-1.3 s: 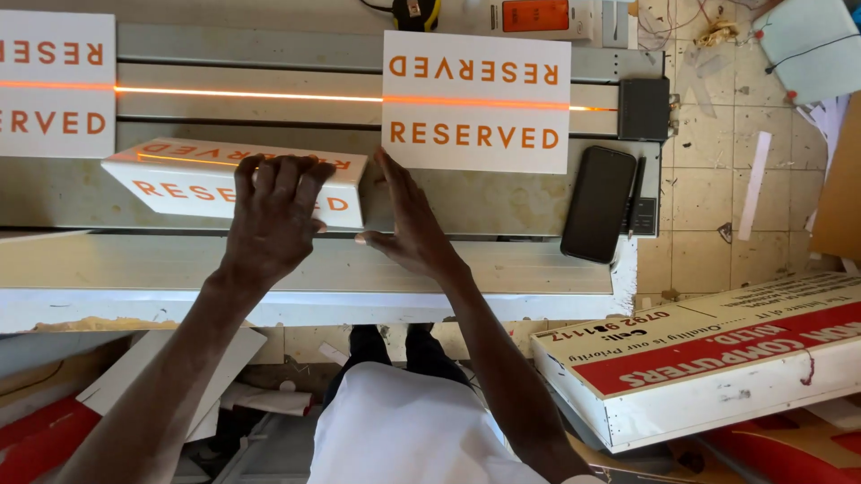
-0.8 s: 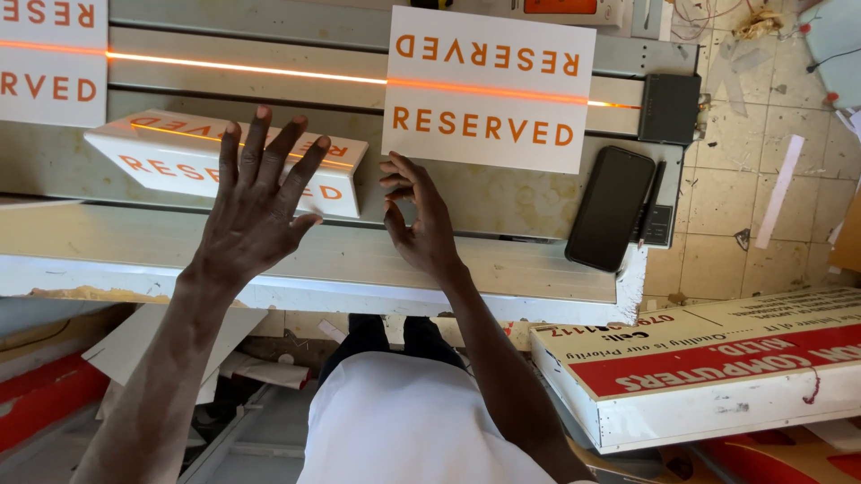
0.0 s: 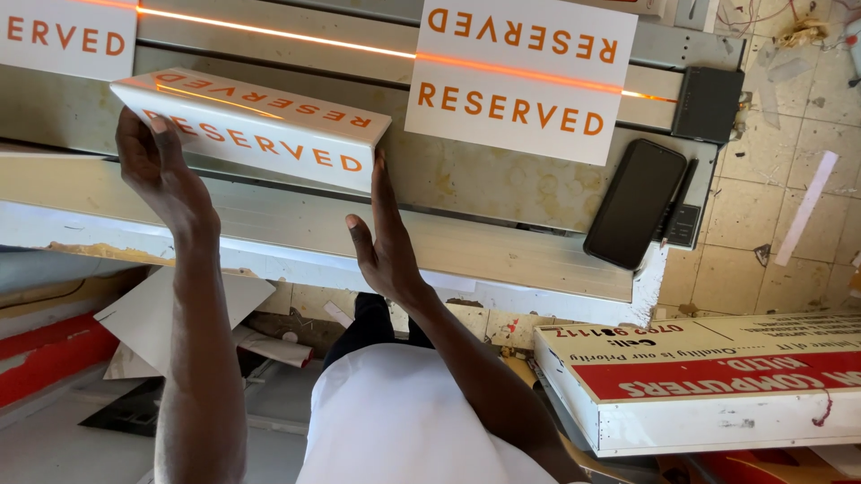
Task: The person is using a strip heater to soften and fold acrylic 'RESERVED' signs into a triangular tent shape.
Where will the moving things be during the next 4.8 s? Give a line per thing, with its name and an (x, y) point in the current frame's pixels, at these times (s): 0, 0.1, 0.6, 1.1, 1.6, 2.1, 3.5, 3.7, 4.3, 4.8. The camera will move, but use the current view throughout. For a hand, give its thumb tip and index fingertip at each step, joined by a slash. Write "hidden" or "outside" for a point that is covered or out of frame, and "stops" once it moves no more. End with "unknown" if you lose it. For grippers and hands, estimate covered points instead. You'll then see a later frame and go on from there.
folded white acrylic RESERVED sign: (252, 125) (248, 124) (251, 108) (270, 125) (258, 141) (255, 148) (258, 147) (257, 149) (261, 137) (262, 137)
left hand: (153, 116)/(170, 126) (155, 115)/(163, 110) (167, 72)/(163, 63) (203, 77)/(198, 69) (245, 224)/(240, 205) (293, 262)/(279, 249) (292, 255)/(283, 245) (270, 256)/(265, 239) (243, 194)/(285, 180) (245, 192)/(296, 198)
right hand: (352, 218)/(380, 163) (347, 219)/(377, 162) (330, 252)/(352, 192) (317, 299)/(332, 233) (376, 250)/(363, 236) (348, 235)/(339, 222) (354, 223)/(344, 213) (350, 226)/(341, 205) (338, 230)/(334, 200) (337, 233)/(343, 196)

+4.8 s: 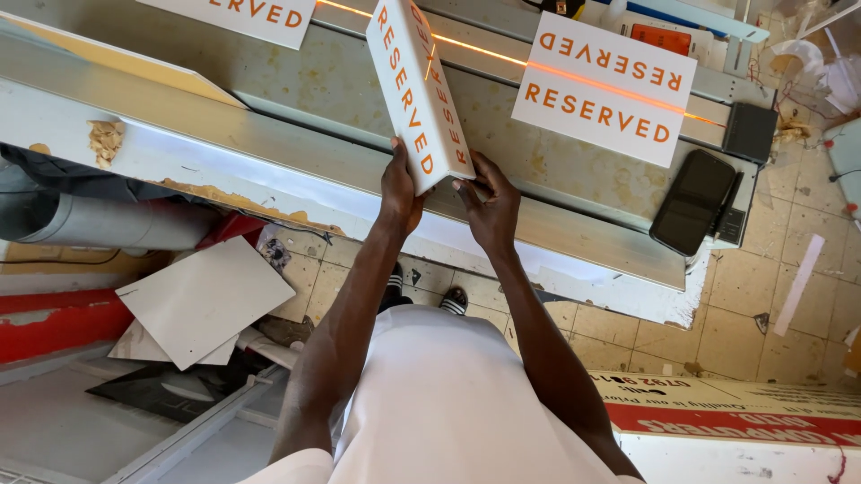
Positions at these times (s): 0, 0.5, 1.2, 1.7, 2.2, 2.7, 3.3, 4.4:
folded white acrylic RESERVED sign: (418, 91) (419, 89) (419, 87) (417, 91) (418, 80) (419, 77) (412, 74) (434, 100)
left hand: (394, 132)/(426, 149) (395, 128)/(427, 143) (395, 133)/(423, 147) (397, 136)/(418, 140) (393, 121)/(415, 129) (388, 113)/(410, 121) (377, 109)/(397, 117) (420, 158)/(437, 145)
right hand: (455, 180)/(469, 148) (457, 183)/(467, 152) (465, 188)/(466, 155) (473, 191)/(466, 166) (480, 165)/(472, 152) (477, 161)/(470, 147) (467, 167)/(459, 149) (479, 204)/(506, 155)

